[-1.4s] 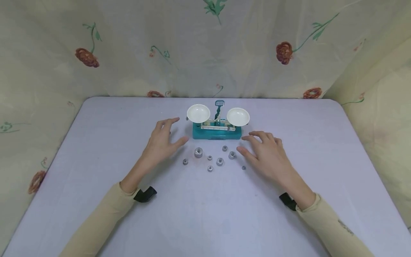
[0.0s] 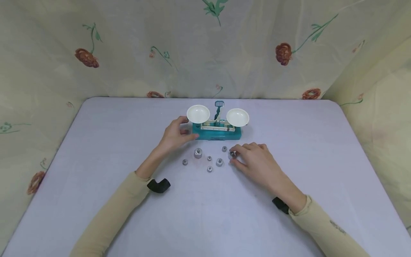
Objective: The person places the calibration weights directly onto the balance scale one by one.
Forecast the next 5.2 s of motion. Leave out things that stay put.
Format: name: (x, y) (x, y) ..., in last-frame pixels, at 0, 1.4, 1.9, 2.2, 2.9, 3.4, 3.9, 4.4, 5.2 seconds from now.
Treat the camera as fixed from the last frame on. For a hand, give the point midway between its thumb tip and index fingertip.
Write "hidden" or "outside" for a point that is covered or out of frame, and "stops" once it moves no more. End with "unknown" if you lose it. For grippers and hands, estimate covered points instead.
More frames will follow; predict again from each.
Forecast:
medium silver calibration weight: (232, 155) (232, 155) (234, 151) (235, 144) (240, 130) (242, 121) (237, 118) (235, 116) (235, 114)
right hand: (234, 154) (232, 154) (235, 150) (235, 143) (239, 131) (242, 123) (238, 119) (235, 117) (236, 116)

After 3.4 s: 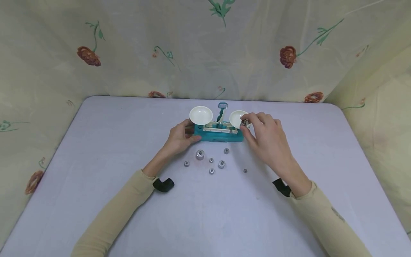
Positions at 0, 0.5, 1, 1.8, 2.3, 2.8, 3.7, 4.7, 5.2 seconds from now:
medium silver calibration weight: (245, 123) (240, 119) (238, 118) stops
right hand: (245, 125) (241, 121) (238, 119) (239, 117) (239, 118) (239, 117) (238, 124) (231, 141) (230, 146)

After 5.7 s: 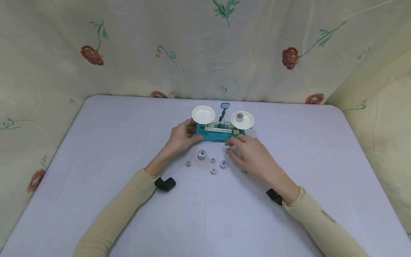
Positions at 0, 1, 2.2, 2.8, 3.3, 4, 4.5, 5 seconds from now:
small silver calibration weight: (228, 151) (228, 151) (230, 152) (234, 147) (237, 141) (242, 129) (243, 122) (242, 122)
right hand: (230, 148) (228, 152) (231, 153) (235, 148) (237, 143) (242, 131) (242, 124) (240, 126)

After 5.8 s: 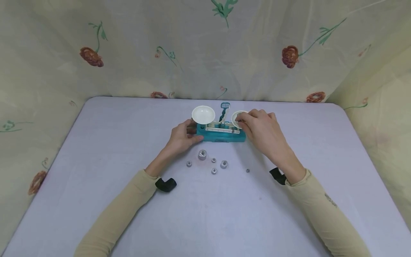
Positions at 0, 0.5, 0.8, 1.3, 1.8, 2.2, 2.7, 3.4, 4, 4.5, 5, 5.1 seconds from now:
right hand: (240, 123) (240, 123) (240, 122) (241, 121) (239, 125) (234, 131) (230, 139) (226, 151) (223, 157) (224, 161) stops

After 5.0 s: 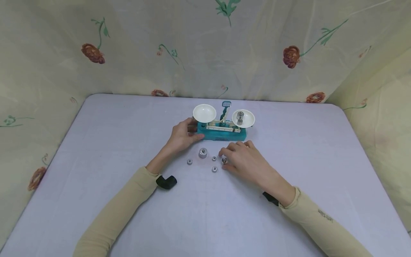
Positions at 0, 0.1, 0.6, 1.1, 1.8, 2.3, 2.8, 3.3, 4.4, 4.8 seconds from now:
medium silver calibration weight: (225, 161) (225, 160) (225, 159) (225, 158) (227, 154) (232, 145) (236, 136) (244, 125) (250, 115) (248, 115)
right hand: (226, 160) (226, 159) (226, 158) (227, 158) (229, 154) (232, 145) (237, 137) (242, 128) (250, 116) (248, 117)

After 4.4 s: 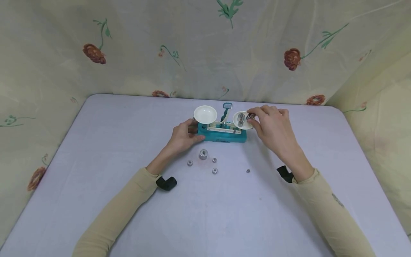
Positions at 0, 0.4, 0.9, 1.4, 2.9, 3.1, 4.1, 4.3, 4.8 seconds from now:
right hand: (251, 118) (249, 118) (249, 119) (249, 119) (251, 125) (250, 128) (245, 140) (243, 144) (241, 153)

